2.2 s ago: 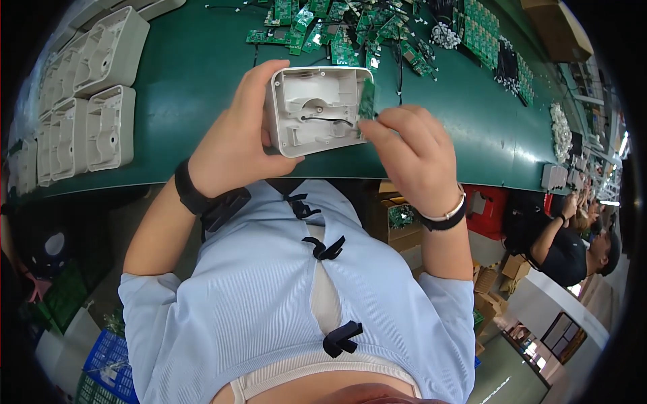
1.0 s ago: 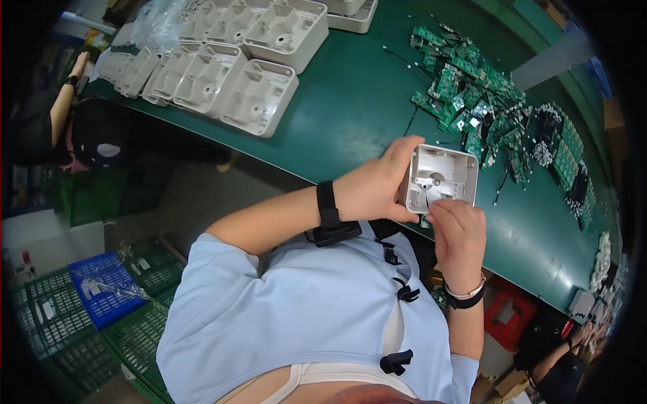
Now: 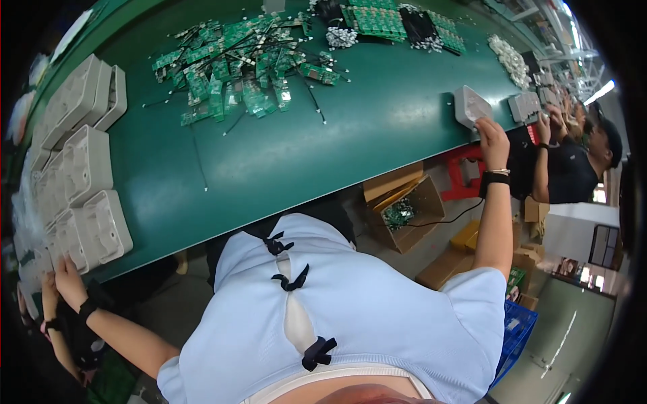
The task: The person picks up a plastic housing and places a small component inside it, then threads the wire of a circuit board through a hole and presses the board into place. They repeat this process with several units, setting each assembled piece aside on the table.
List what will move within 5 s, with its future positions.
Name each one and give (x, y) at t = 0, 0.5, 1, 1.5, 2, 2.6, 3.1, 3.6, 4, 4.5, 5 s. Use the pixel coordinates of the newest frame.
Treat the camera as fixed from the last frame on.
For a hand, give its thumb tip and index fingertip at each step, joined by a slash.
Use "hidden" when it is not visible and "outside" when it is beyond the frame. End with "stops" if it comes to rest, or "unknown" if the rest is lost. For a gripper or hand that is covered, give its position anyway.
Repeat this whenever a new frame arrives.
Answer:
white plastic housing: (472, 108) (490, 98) (496, 97) (498, 103) stops
white plastic housing: (71, 237) (130, 251) (265, 190) (218, 237) (216, 241) (215, 238) (235, 211) (231, 201) (227, 199) (237, 202) (241, 206)
white plastic housing: (51, 247) (84, 234) (195, 172) (154, 226) (157, 222) (157, 220) (176, 180) (181, 157) stops
green circuit board with wire: (200, 114) (200, 114) (200, 114) (200, 114) (200, 114) (198, 124) (239, 117) (309, 140) (307, 147) (292, 184) (286, 215)
left hand: (65, 257)/(62, 256) (95, 267)/(90, 264) (228, 202)/(223, 198) (185, 251)/(180, 249) (185, 247)/(181, 245) (185, 243)/(182, 238) (200, 211)/(197, 207) (208, 188)/(190, 176) (244, 243)/(190, 209) (246, 237)/(195, 194) (255, 243)/(209, 188)
right hand: (479, 126)/(479, 122) (497, 113)/(497, 105) (502, 107)/(503, 99) (229, 155)/(215, 152) (248, 163)/(249, 156) (239, 143)/(248, 137) (292, 119)/(291, 114) (328, 150)/(318, 146) (277, 176)/(275, 167) (264, 200)/(263, 197) (268, 218)/(259, 214)

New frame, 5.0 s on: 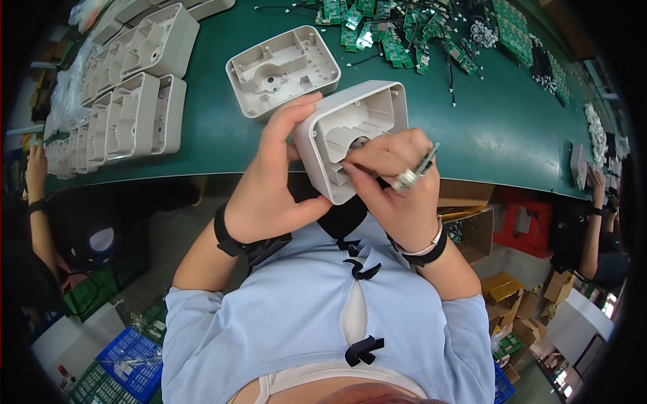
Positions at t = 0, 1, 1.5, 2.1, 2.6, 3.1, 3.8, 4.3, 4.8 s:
white plastic housing: (351, 139) (346, 133) (338, 135) (330, 131) (536, 135) (565, 151) stops
white plastic housing: (283, 72) (283, 72) (283, 72) (283, 72) (283, 72) (286, 71) (361, 132) (350, 133) (361, 127)
green circuit board with wire: (419, 168) (366, 185) (338, 194) (342, 198) (534, 164) hidden hidden hidden hidden
green circuit board with wire: hidden hidden (459, 57) (459, 57) (459, 57) (459, 57) (459, 57) (469, 63) (462, 102)
left hand: (330, 196)/(313, 105) (317, 192)/(296, 99) (311, 190)/(280, 108) (309, 191)/(263, 107) (224, 126)/(187, 69) (246, 129)/(219, 55) (306, 186)/(303, 95) (304, 182)/(303, 97) (324, 172)/(314, 85)
right hand: (358, 173)/(355, 162) (368, 196)/(365, 183) (350, 201)/(349, 183) (351, 192)/(345, 185) (538, 168)/(535, 159) (565, 166)/(566, 161) (486, 49)/(469, 29) (500, 63)/(492, 53) (481, 128)/(475, 120)

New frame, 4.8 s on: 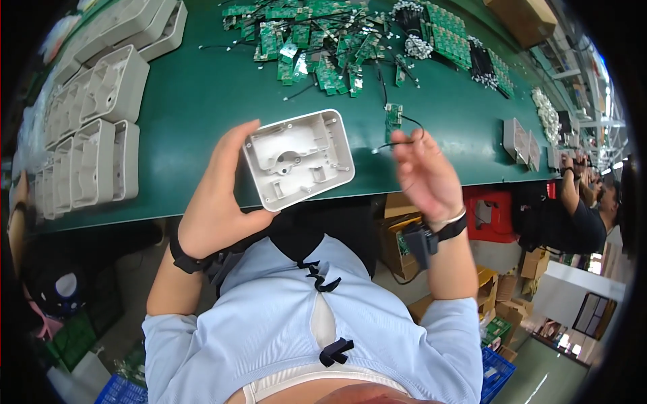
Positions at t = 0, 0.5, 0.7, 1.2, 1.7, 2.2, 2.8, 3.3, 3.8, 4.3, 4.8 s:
white plastic housing: (298, 160) (301, 160) (301, 161) (302, 165) (303, 166) (306, 168) (303, 167) (302, 166) (304, 169) (296, 166) (285, 157)
green circuit board with wire: (393, 119) (352, 142) (334, 149) (333, 145) (342, 144) (342, 144) (344, 134) (317, 209) (322, 208) (306, 223) (298, 211)
left hand: (271, 205)/(252, 124) (280, 212)/(261, 125) (281, 214)/(263, 126) (286, 216)/(264, 124) (292, 223)/(268, 130) (295, 218)/(266, 133) (287, 217)/(261, 131) (287, 215)/(259, 132) (297, 221)/(266, 137) (286, 215)/(253, 136) (284, 215)/(248, 135)
right hand: (417, 140)/(410, 133) (324, 182)/(323, 173) (317, 187)/(315, 180) (307, 184)/(308, 174) (305, 184)/(305, 177) (315, 191)/(315, 177) (342, 148)/(347, 130) (326, 217)/(323, 202) (331, 223)/(318, 202) (319, 219)/(313, 203) (314, 206)/(299, 194)

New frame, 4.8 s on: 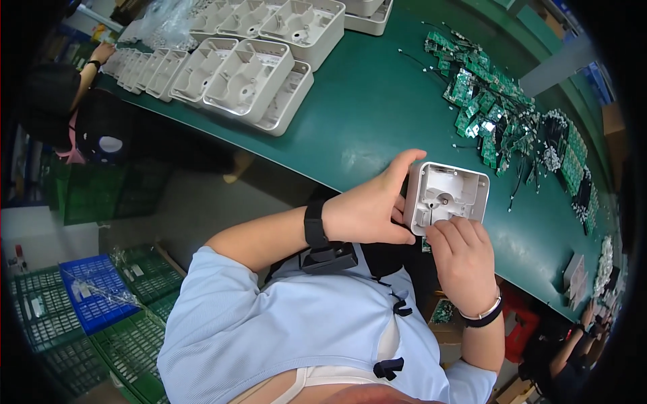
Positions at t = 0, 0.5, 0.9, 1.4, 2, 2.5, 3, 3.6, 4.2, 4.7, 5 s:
white plastic housing: (447, 199) (498, 220) (557, 265) (568, 271) (571, 275) stops
white plastic housing: (249, 80) (249, 80) (249, 80) (234, 71) (444, 200) (445, 203) (463, 206) stops
white plastic housing: (203, 71) (203, 71) (203, 71) (193, 57) (439, 127) (428, 124) (420, 126) stops
green circuit board with wire: (427, 244) (479, 258) (546, 283) (558, 289) hidden hidden hidden hidden hidden hidden hidden
green circuit board with wire: hidden hidden hidden hidden hidden (520, 191) (547, 202) (493, 193) (494, 199) (496, 205) (504, 204)
left hand: (411, 240)/(421, 158) (247, 114)/(210, 72) (246, 93)/(216, 63) (224, 99)/(190, 79) (390, 226)/(406, 179) (398, 225)/(419, 185) (414, 228)/(452, 175) (427, 226)/(459, 160) stops
right hand: (435, 247)/(432, 231) (485, 266)/(486, 251) (548, 286)/(549, 278) (560, 292)/(563, 283) (513, 180)/(518, 177) (532, 216)/(530, 205) (514, 215)/(515, 207) (453, 224)/(459, 215) (452, 222)/(459, 218) (456, 227)/(461, 217) (489, 225)/(498, 218)

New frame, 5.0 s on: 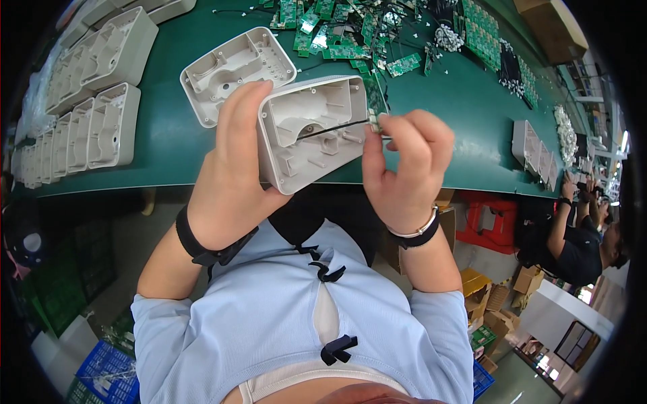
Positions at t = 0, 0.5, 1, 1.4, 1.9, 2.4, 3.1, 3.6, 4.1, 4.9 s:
white plastic housing: (312, 132) (309, 134) (309, 138) (308, 137) (322, 140) (503, 132) (509, 134) (528, 144) stops
white plastic housing: (236, 73) (236, 73) (236, 73) (236, 73) (236, 73) (236, 73) (236, 73) (239, 78) (276, 116) (284, 117)
green circuit board with wire: (375, 101) (345, 170) (321, 191) (324, 191) (429, 169) (488, 159) (499, 157) (525, 167) hidden hidden
green circuit board with wire: (429, 131) (429, 131) (429, 131) (429, 131) (429, 131) (429, 131) (429, 131) (429, 131) (437, 136) (409, 117)
left hand: (292, 173)/(270, 81) (292, 168)/(274, 83) (298, 178)/(267, 89) (299, 178)/(265, 89) (302, 184)/(272, 88) (187, 129)/(149, 67) (189, 132)/(164, 72) (205, 128)/(178, 63) (232, 168)/(205, 81) (273, 170)/(238, 83)
right hand: (372, 134)/(372, 121) (359, 175)/(354, 165) (324, 209)/(330, 193) (314, 199)/(318, 179) (318, 209)/(311, 189) (493, 159)/(493, 153) (504, 156)/(505, 150) (529, 166)/(529, 156) (475, 176)/(477, 172) (378, 134)/(369, 120)

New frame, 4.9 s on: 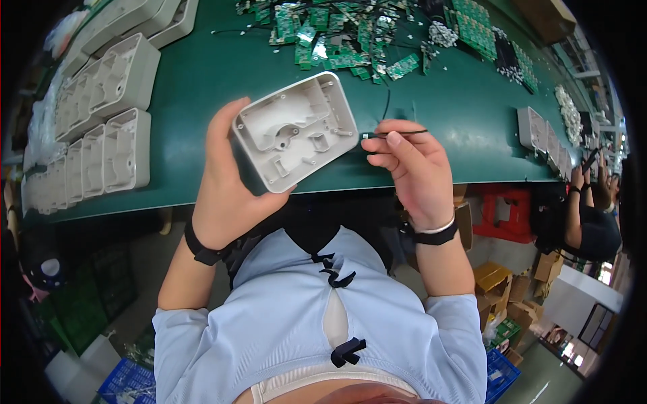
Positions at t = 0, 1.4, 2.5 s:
green circuit board with wire: (414, 119) (368, 121) (331, 169)
left hand: (289, 183)/(248, 101) (287, 179)/(260, 92) (285, 176)/(255, 91)
right hand: (387, 139)/(376, 126) (318, 170)/(311, 151) (341, 177)/(324, 145)

